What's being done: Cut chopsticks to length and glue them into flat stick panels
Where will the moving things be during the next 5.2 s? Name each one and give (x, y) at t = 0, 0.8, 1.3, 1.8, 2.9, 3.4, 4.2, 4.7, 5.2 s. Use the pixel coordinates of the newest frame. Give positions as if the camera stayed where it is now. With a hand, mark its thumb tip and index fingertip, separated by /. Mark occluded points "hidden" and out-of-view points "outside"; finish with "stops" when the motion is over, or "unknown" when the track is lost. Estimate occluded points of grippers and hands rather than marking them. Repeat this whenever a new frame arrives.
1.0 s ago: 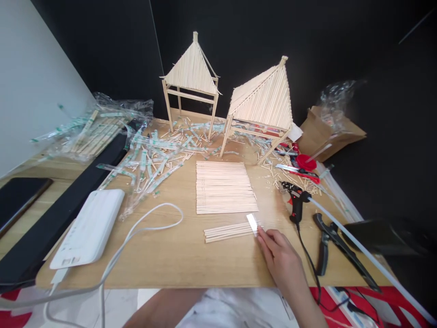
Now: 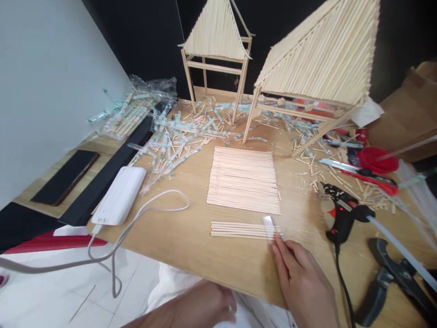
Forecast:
clear plastic ruler: (270, 229) (270, 227) (270, 233) (274, 237) (278, 262) (277, 260) (281, 262) (284, 270) (277, 258)
right hand: (277, 253)/(274, 234) (278, 249)/(276, 232) (280, 247)/(285, 234) (279, 246)/(284, 234) (280, 242)/(275, 224) (287, 241)/(277, 227) (286, 237)/(276, 224) (287, 237)/(276, 223) (274, 269)/(281, 242)

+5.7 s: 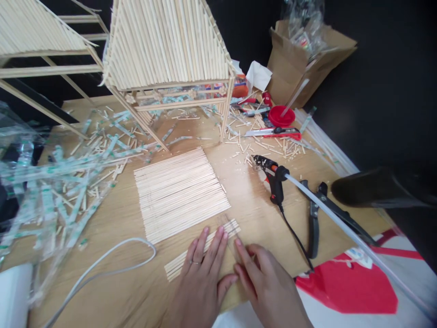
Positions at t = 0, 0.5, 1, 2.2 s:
clear plastic ruler: (234, 246) (236, 247) (244, 262) (245, 267)
right hand: (240, 266)/(237, 241) (244, 260)/(238, 237) (245, 232)/(235, 218) (256, 232)/(243, 221)

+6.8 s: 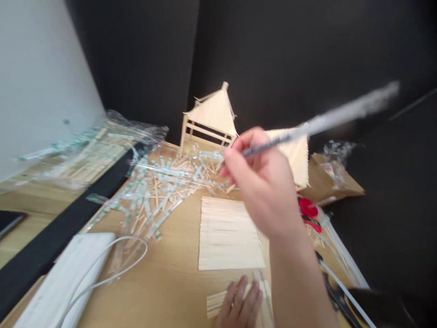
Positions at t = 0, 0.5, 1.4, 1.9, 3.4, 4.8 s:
small bunch of wooden chopsticks: (227, 302) (236, 298) (235, 299) (234, 299) (235, 299) hidden
clear plastic ruler: (265, 302) outside outside outside outside hidden
long black and clear pen: (307, 128) (312, 308) (309, 313) (307, 312) (308, 312) (311, 317)
left hand: (256, 315)/(262, 300) outside/(264, 291) unknown
right hand: (233, 147)/(228, 154) (278, 284)/(281, 286) (273, 287)/(279, 289) (272, 287)/(277, 287) (273, 287)/(277, 287) (274, 291)/(280, 293)

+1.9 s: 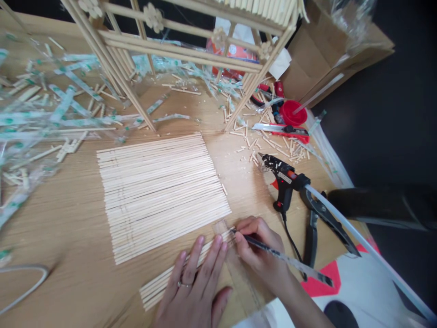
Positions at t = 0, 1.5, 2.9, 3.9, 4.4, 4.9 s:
right hand: (238, 237)/(242, 238) (238, 237)/(241, 238) (240, 241)/(246, 244) stops

